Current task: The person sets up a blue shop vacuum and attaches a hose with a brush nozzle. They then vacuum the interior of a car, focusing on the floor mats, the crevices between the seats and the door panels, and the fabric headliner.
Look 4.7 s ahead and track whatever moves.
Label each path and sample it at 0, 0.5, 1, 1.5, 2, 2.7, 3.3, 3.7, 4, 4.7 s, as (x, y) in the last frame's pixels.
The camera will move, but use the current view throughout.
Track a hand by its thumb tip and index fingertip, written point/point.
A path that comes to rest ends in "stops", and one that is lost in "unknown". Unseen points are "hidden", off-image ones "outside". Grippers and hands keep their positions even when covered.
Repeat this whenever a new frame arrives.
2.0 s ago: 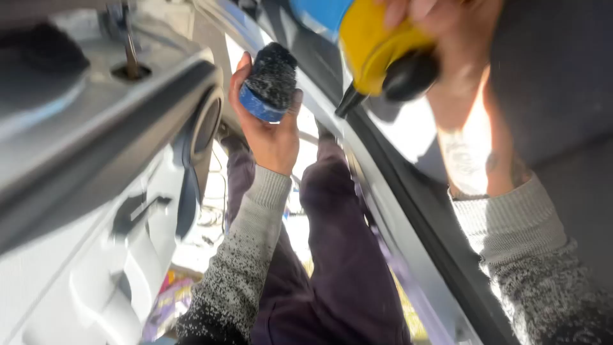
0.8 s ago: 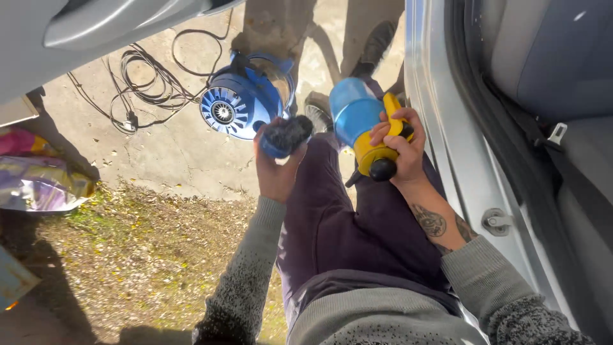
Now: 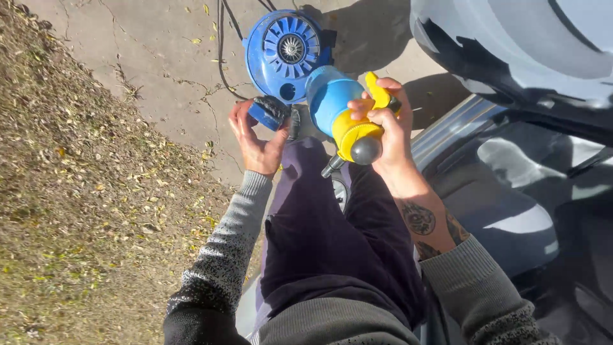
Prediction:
blue scrub brush with black bristles: (270, 111) (210, 115) (229, 134) (208, 128) stops
blue and yellow pump sprayer: (347, 115) (247, 77) (235, 103) (231, 109) (218, 101) stops
left hand: (290, 125)/(254, 100) (203, 109)/(179, 118) (225, 131)/(213, 141) (222, 125)/(208, 124) (221, 116)/(211, 115) (218, 98)/(205, 89) (264, 188)/(220, 170) (244, 284)/(242, 266) (177, 307)/(185, 308) (74, 257)/(81, 240)
right hand: (375, 114)/(379, 84) (210, 58)/(209, 41) (207, 90)/(213, 92) (204, 98)/(211, 100) (202, 103)/(203, 73) (237, 92)/(222, 62) (187, 155)/(132, 123) (90, 190)/(23, 163) outside outside

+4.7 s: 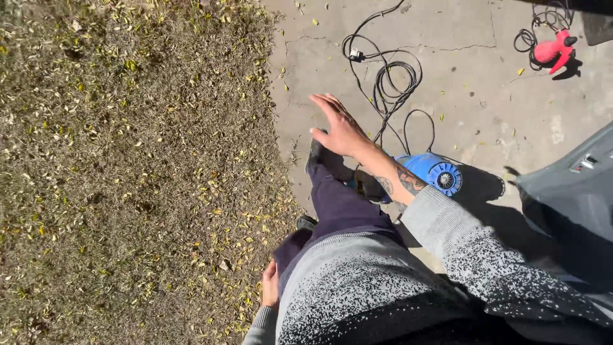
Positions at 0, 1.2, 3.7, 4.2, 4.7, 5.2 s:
left hand: (282, 266)/(281, 255) (237, 77)/(236, 84) unknown
right hand: (315, 134)/(313, 99) outside unknown

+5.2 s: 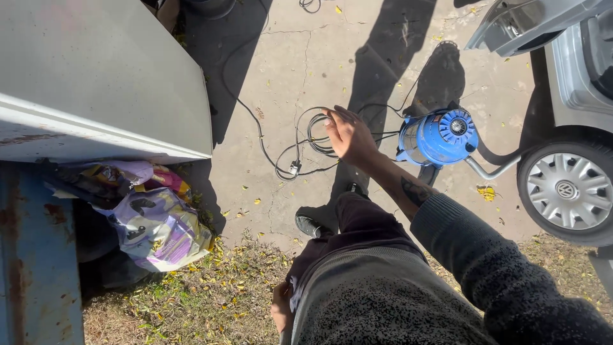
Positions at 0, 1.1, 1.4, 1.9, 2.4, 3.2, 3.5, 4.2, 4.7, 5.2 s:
left hand: (279, 293)/(286, 277) (285, 85)/(287, 76) outside outside outside outside outside outside outside outside
right hand: (327, 124)/(323, 112) outside outside outside outside outside outside outside outside outside

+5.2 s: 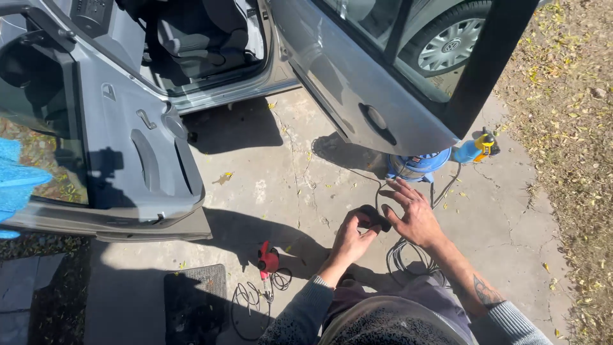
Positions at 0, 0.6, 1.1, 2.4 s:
black round brush nozzle: (372, 219) outside outside outside
left hand: (377, 228)/(369, 220) (585, 210)/(568, 198) outside (517, 66)/(515, 68)
right hand: (385, 211)/(382, 194) outside outside outside

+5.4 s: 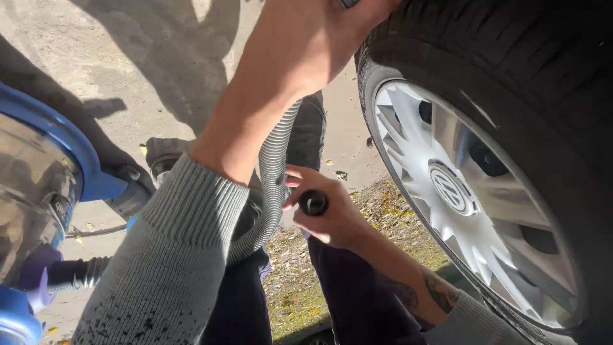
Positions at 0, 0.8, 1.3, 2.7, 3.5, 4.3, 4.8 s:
grey vacuum hose with black handle: hidden (223, 289) outside hidden hidden hidden hidden
black round brush nozzle: (312, 203) (208, 197) outside hidden hidden hidden hidden
right hand: (298, 218)/(287, 208) (189, 214)/(156, 178) outside unknown

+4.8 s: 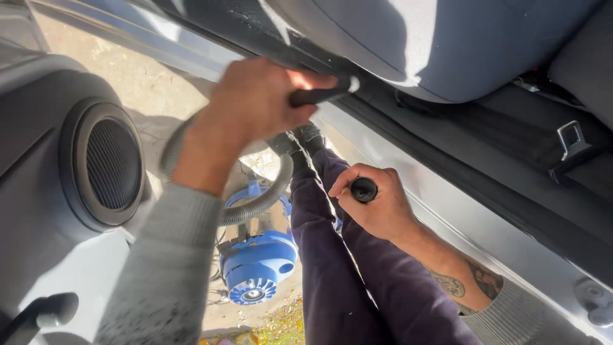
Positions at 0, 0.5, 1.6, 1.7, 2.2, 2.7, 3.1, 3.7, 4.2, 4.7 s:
grey vacuum hose with black handle: (251, 208) (194, 149) (188, 192) (204, 176) (216, 178) (265, 164) (304, 187) (303, 190) (303, 189) (271, 180)
black round brush nozzle: (363, 190) (361, 188) (366, 173) (358, 158) (368, 166) (412, 161) (416, 154) (422, 136) (415, 139) (414, 145)
left hand: (309, 108)/(323, 78) (330, 115)/(345, 87) (319, 107)/(320, 73) (323, 107)/(325, 75) (335, 104)/(335, 72) (299, 83)/(264, 60) (339, 118)/(308, 100) (358, 125)/(324, 97) (362, 118)/(327, 88) (311, 90)/(281, 69)
right hand: (342, 192)/(337, 193) (342, 189)/(336, 188) (339, 168)/(336, 170) (336, 166)/(335, 168) (347, 169)/(343, 169) (391, 161)/(386, 160) (391, 150)/(388, 154) (393, 132)/(387, 131) (384, 135)/(380, 136) (389, 145)/(384, 143)

